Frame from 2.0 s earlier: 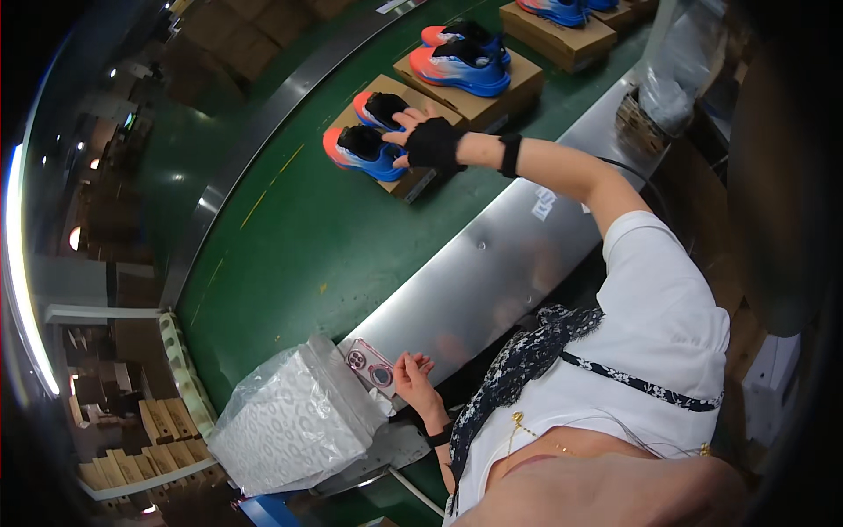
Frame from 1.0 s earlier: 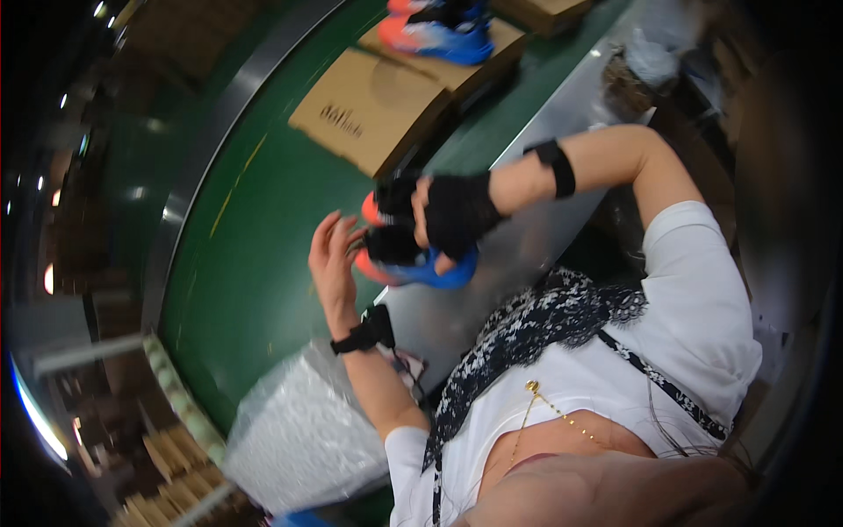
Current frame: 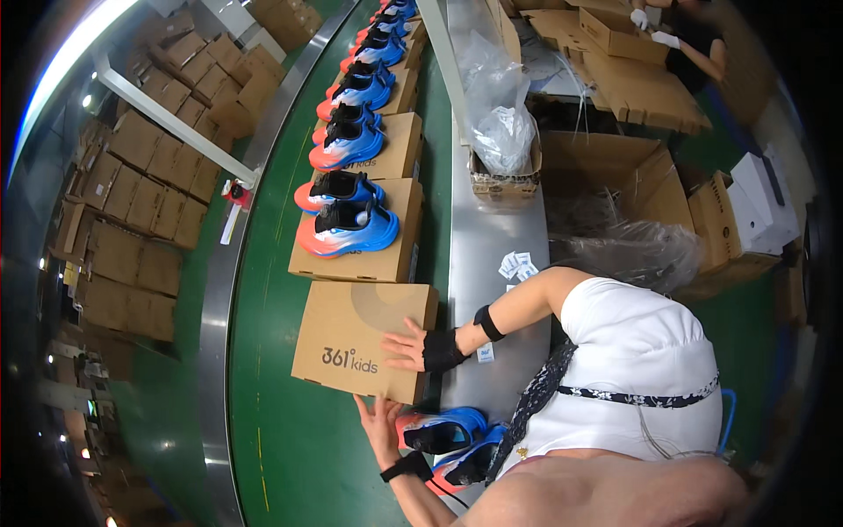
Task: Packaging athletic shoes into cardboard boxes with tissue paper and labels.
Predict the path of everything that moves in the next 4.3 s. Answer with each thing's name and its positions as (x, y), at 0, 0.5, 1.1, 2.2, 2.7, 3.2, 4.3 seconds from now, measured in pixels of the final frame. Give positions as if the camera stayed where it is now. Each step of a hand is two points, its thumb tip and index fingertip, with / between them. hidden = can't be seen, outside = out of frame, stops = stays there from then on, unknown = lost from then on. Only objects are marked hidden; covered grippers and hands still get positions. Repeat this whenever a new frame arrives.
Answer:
blue and coral sneaker: (444, 430) (444, 430) (444, 430) (444, 430) (409, 418) (449, 434) (449, 434)
brown 361 kids shoebox: (362, 340) (338, 367) (328, 383) stops
white patterned tissue sheet: hidden hidden hidden outside outside outside (345, 458)
small white label packet: (485, 352) (485, 352) hidden (377, 482) hidden hidden hidden
left hand: (375, 396)/(355, 389) (367, 462)/(378, 457) (466, 447)/(459, 445) outside outside outside (370, 480)/(344, 483)
right hand: (407, 364)/(386, 361) (398, 303)/(401, 288) (471, 327)/(471, 327) (383, 446)/(374, 435) (446, 392)/(439, 390) (422, 422)/(415, 418) (346, 281)/(352, 283)

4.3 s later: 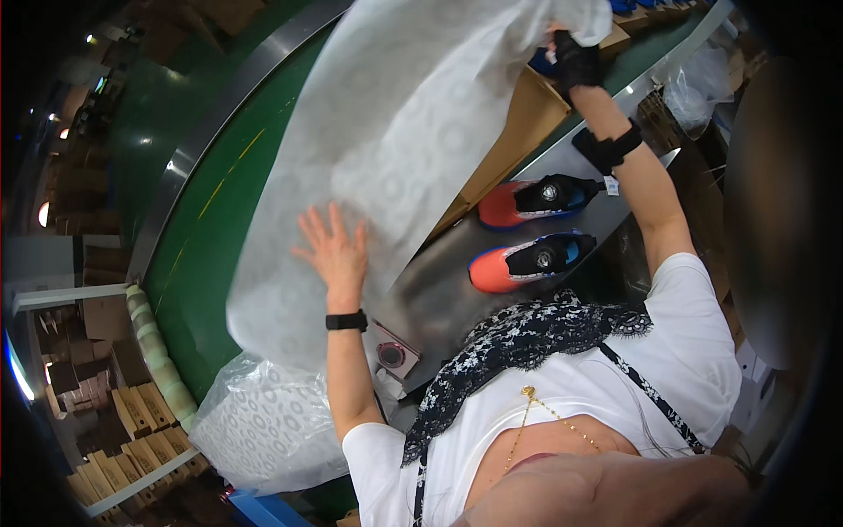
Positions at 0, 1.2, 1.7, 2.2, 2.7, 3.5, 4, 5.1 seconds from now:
blue and coral sneaker: (531, 261) (514, 258) (401, 172) hidden hidden hidden hidden hidden
blue and coral sneaker: (537, 200) (537, 200) (537, 200) (537, 200) (534, 204) (337, 189) (372, 170) hidden
brown 361 kids shoebox: (514, 138) (514, 138) (514, 138) (514, 138) (514, 138) (514, 138) (379, 163) (261, 357)
white patterned tissue sheet: (389, 152) (432, 140) (398, 155) (424, 129) (417, 129) (375, 124) (375, 124) hidden
left hand: (361, 226)/(331, 207) (317, 249)/(317, 250) (299, 240)/(298, 238) (419, 214)/(409, 196) (415, 202)/(393, 178) (361, 219)/(356, 212) (349, 199)/(363, 201) (295, 404)/(294, 372)
right hand: (550, 26)/(550, 34) (539, 273)/(522, 227) (401, 159)/(411, 167) (489, 205)/(487, 190) (555, 225)/(563, 208) (471, 240)/(466, 223) (445, 193)/(452, 167) (428, 292)/(412, 280)

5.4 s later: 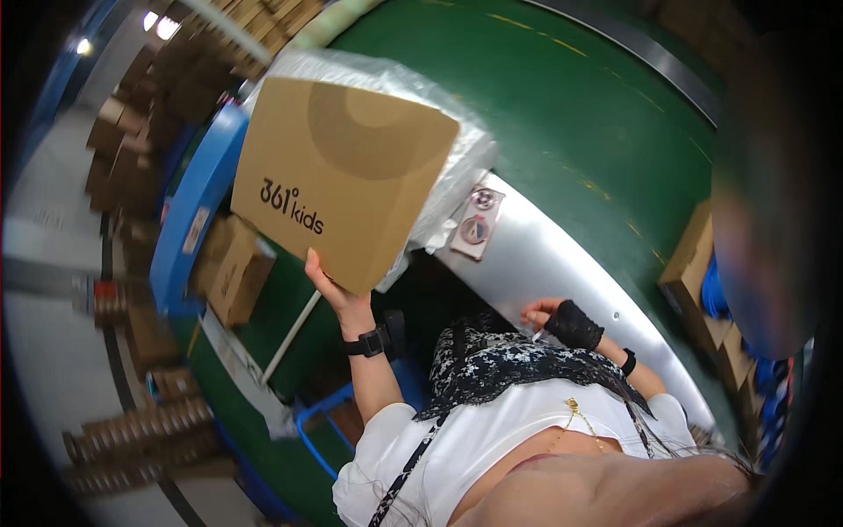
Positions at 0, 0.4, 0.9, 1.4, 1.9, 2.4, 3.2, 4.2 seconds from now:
brown 361 kids shoebox: (342, 178) (290, 296) (315, 305) hidden hidden hidden hidden hidden
blue and coral sneaker: (715, 290) (715, 290) (715, 290) (716, 268) (648, 271) (548, 332) stops
blue and coral sneaker: (747, 276) (747, 276) (747, 276) (742, 283) (685, 252) (559, 284) stops
brown 361 kids shoebox: (692, 270) (692, 270) (692, 270) (692, 270) (692, 270) (697, 271) (653, 245) (738, 248)
small white label packet: (533, 331) (543, 311) (554, 286) (591, 264) (590, 202) (576, 260) hidden hidden
left hand: (310, 253)/(327, 228) (292, 323)/(307, 315) (494, 245)/(502, 236) (594, 264)/(591, 270) (595, 210)/(592, 212) (578, 263)/(568, 263) (602, 232)/(588, 229) (394, 136)/(389, 123)
right hand: (534, 314)/(528, 316) (523, 329)/(515, 328) (563, 293)/(557, 290) (717, 274)/(723, 275) (670, 304)/(676, 305) (647, 269)/(656, 254) (656, 376)/(656, 382) (655, 244)/(650, 237)

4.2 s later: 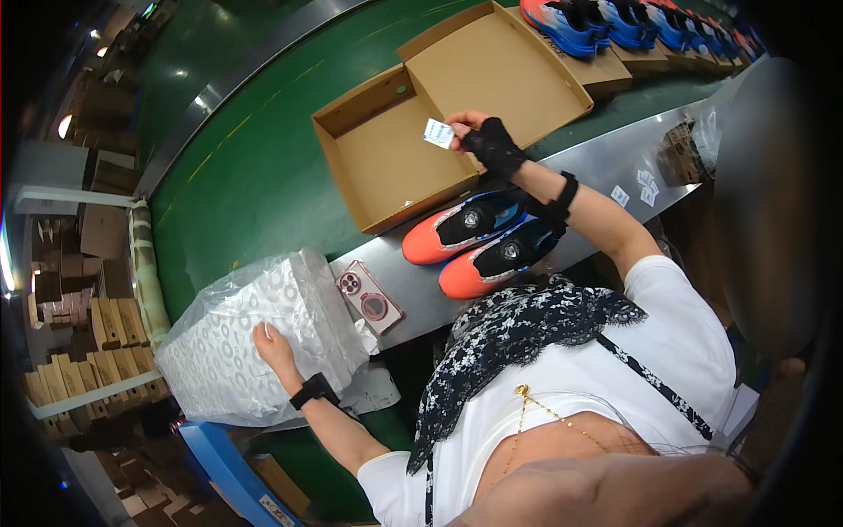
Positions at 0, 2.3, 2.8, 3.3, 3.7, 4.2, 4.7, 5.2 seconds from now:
blue and coral sneaker: (501, 258) (501, 258) (436, 136) (420, 180) hidden hidden hidden hidden
blue and coral sneaker: (464, 225) (464, 225) (464, 225) (464, 225) (455, 222) (396, 182) (399, 112) hidden
brown 361 kids shoebox: (428, 132) (428, 132) (428, 132) (428, 132) (428, 132) (428, 132) (428, 132) (363, 87)
white patterned tissue sheet: (257, 343) (498, 74) (468, 78) (478, 44) (485, 24) (485, 24) (485, 24) hidden
left hand: (273, 322)/(264, 317) (341, 175)/(345, 172) (292, 195)/(295, 193) (428, 141)/(420, 127) (426, 168)/(414, 154) (408, 220)/(378, 188) (397, 122)/(407, 130) (292, 182)/(312, 178)
right hand: (454, 125)/(446, 124) (553, 242)/(556, 229) (482, 158)/(475, 149) (442, 173)/(442, 161) (504, 236)/(509, 223) (471, 158)/(462, 143) (500, 202)/(500, 190) (471, 148)/(460, 119)

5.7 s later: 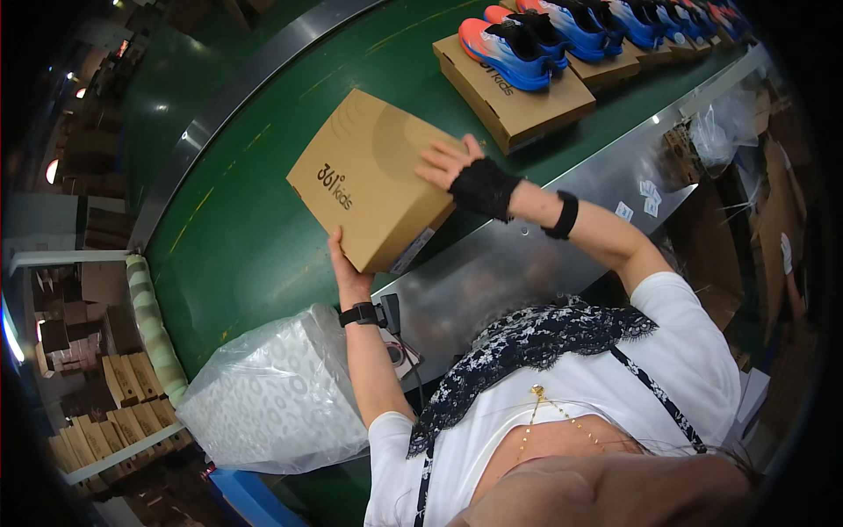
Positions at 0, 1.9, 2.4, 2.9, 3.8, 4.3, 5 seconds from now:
blue and coral sneaker: (504, 54) (500, 44) (495, 62) (525, 211) (525, 278) stops
blue and coral sneaker: (527, 32) (538, 30) (525, 37) (553, 160) (517, 228) stops
brown 361 kids shoebox: (520, 95) (520, 95) (520, 95) (520, 95) (517, 85) (528, 110) (476, 140)
left hand: (335, 231)/(357, 219) (328, 372)/(326, 359) (383, 269)/(379, 263) (464, 157)/(447, 147) (479, 205)/(451, 190) (447, 192)/(436, 177) (382, 256)/(375, 248)
right hand: (448, 188)/(422, 172) (482, 73)/(482, 61) (505, 77)/(507, 51) (530, 213)/(509, 164) (491, 161)/(477, 132) (492, 201)/(482, 157) (608, 211)/(612, 201)

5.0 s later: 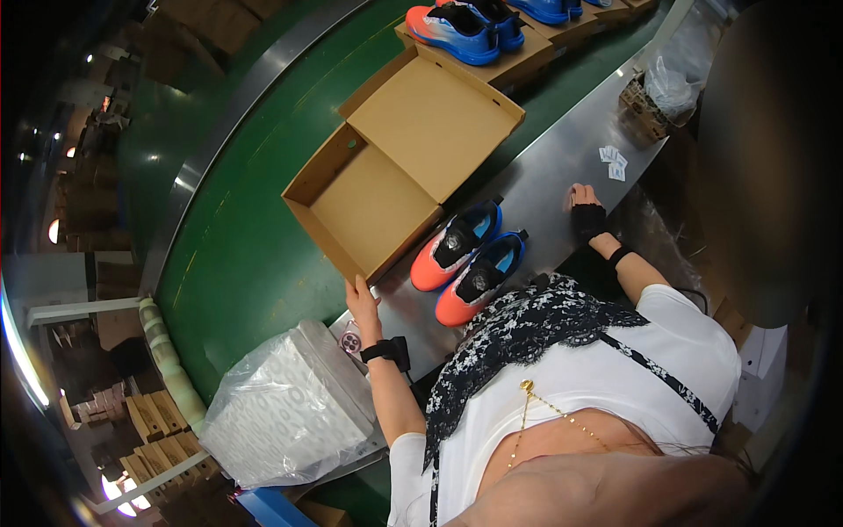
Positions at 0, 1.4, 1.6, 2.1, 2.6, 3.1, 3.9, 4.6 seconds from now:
blue and coral sneaker: (481, 278) (481, 278) (481, 278) (481, 278) (481, 278) (468, 297) hidden hidden
blue and coral sneaker: (456, 245) (456, 245) (456, 245) (456, 245) (456, 245) (456, 245) (456, 245) (433, 241)
brown 361 kids shoebox: (393, 171) (365, 201) stops
white patterned tissue sheet: hidden (240, 405) (276, 332) (357, 180) (406, 158) (409, 163) (403, 168) (378, 185)
small white label packet: (573, 198) (365, 201) (365, 201) hidden hidden hidden hidden hidden
left hand: (356, 280)/(350, 272) (217, 415)/(220, 411) (257, 275)/(263, 271) (350, 237)/(322, 225) (300, 277)/(290, 285) (306, 278)/(310, 279) (381, 229)/(385, 228) (434, 278)/(408, 253)
right hand: (573, 193)/(575, 181) (407, 271)/(394, 260) (346, 315)/(305, 255) (501, 62)/(515, 55) (570, 84)/(575, 78) (491, 283)/(499, 274) (417, 197)/(421, 169) (428, 258)/(432, 253)

